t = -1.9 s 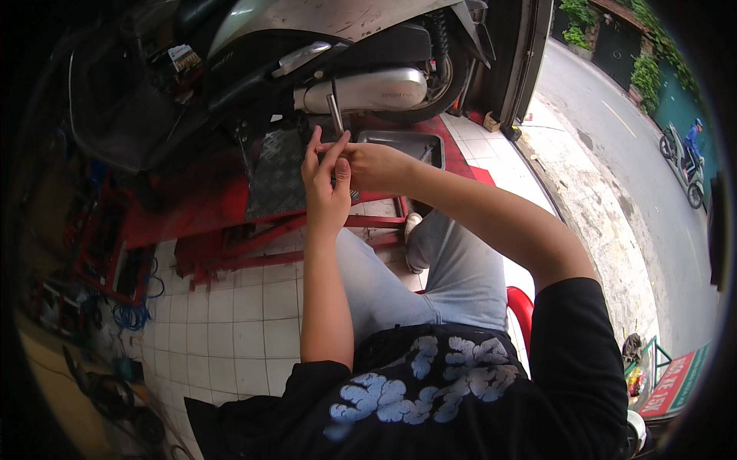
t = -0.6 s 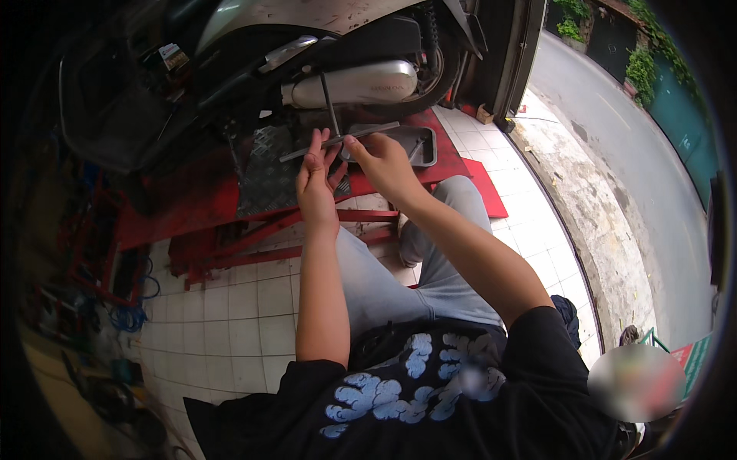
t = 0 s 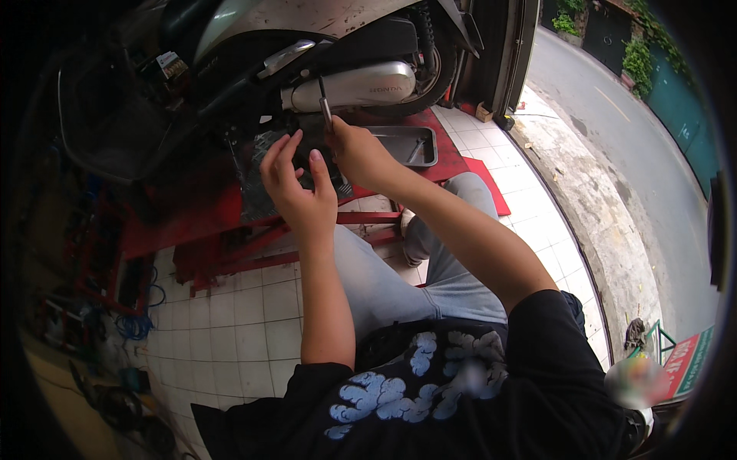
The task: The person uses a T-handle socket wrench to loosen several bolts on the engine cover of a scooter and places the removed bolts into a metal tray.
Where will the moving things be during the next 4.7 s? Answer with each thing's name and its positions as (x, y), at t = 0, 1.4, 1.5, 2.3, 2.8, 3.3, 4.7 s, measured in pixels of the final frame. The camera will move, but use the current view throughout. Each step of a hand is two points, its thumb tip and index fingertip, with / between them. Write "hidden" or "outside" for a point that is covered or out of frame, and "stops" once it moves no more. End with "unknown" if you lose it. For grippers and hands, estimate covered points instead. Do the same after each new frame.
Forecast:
left hand: (316, 154)/(307, 136) (322, 163)/(315, 147) (319, 159)/(314, 142) (353, 162)/(347, 148) (331, 157)/(314, 129) (354, 181)/(346, 157) (375, 185)/(366, 160)
right hand: (326, 146)/(330, 137) (336, 119)/(332, 124) (336, 123)/(336, 125) (338, 144)/(344, 120) (344, 141)/(333, 113) (336, 148)/(329, 129) (340, 147)/(336, 116)

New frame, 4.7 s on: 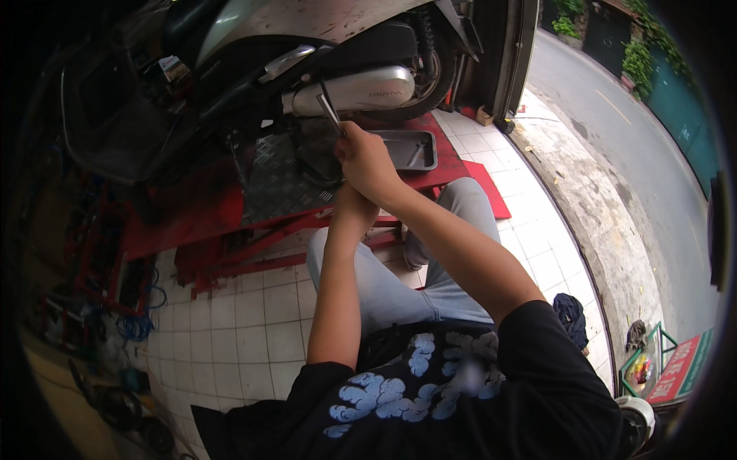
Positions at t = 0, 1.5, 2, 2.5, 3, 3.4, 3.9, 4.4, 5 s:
T-handle socket wrench: (335, 118) (346, 122) (339, 126) (337, 121) (339, 117) (337, 124) (337, 120) (339, 115) (351, 122)
left hand: (376, 189)/(367, 165) (379, 185)/(366, 164) (349, 173)/(316, 147) (337, 170)/(312, 138) (368, 196)/(357, 173) (342, 179)/(307, 145) (337, 171)/(311, 139) (373, 191)/(361, 166) (383, 187)/(347, 158)
right hand: (343, 151)/(339, 121) (346, 149)/(350, 112) (350, 129)/(375, 79) (342, 156)/(338, 143) (342, 151)/(337, 124) (341, 133)/(370, 82) (344, 156)/(329, 135) (349, 145)/(340, 119) (357, 127)/(388, 84)

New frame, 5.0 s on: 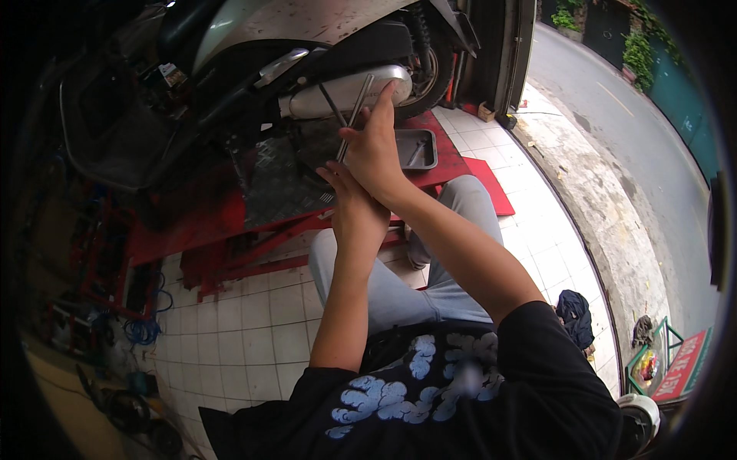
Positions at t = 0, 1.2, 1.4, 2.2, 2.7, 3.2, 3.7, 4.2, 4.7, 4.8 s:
T-handle socket wrench: (344, 123) (409, 153) (410, 155) (428, 139) (409, 122) (397, 115) (375, 109) (365, 108) (376, 104) (373, 102)
left hand: (380, 187)/(342, 160) (312, 79)/(302, 83) (308, 83)/(301, 90) (367, 172)/(361, 174) (380, 145)/(380, 146) (384, 151)/(393, 150) (367, 148)/(382, 139) (355, 164)/(347, 160) (379, 179)/(368, 166) (382, 181)/(363, 163)
right hand: (351, 129)/(380, 84) (446, 161)/(444, 169) (449, 159)/(449, 167) (470, 157)/(468, 162) (442, 138)/(436, 145) (424, 120)/(418, 127) (399, 105)/(385, 111) (386, 103)/(376, 108) (384, 88)/(387, 106) (378, 91)/(380, 108)

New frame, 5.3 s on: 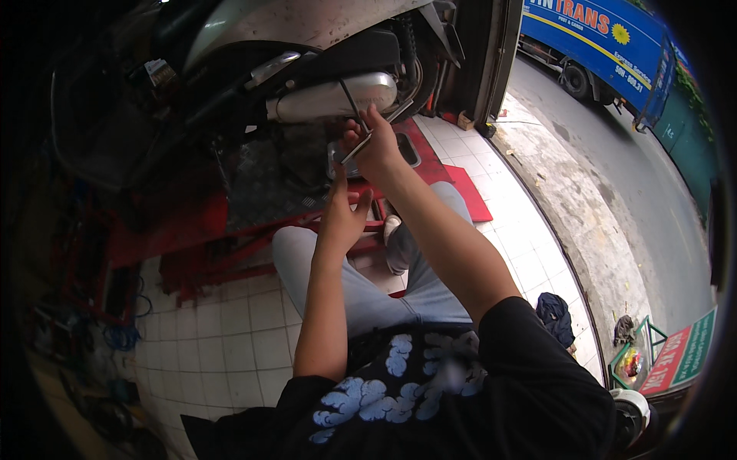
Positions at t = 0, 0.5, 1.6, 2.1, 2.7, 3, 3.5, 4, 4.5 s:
left hand: (369, 192)/(339, 161) (376, 194)/(348, 164) (377, 211)/(358, 183) (381, 222)/(360, 196) (377, 225)/(357, 199) (374, 227)/(355, 200) (375, 229)/(357, 202) stops
right hand: (367, 108)/(359, 111) (361, 115)/(353, 115) (359, 129)/(359, 127) (366, 113)/(361, 114) (367, 114)/(359, 108) (362, 125)/(359, 108) (368, 132)/(364, 115) (361, 127)/(357, 121) (362, 129)/(363, 111)

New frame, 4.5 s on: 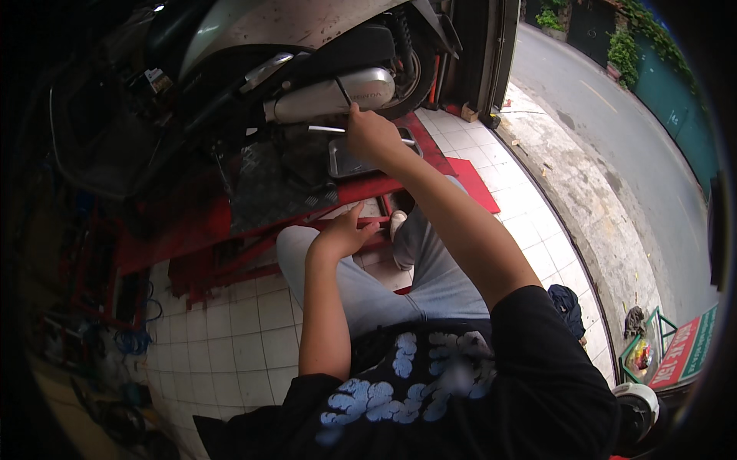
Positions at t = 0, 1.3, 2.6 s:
right hand: (357, 126)/(358, 108) (358, 127)/(352, 121) (350, 113)/(348, 114)

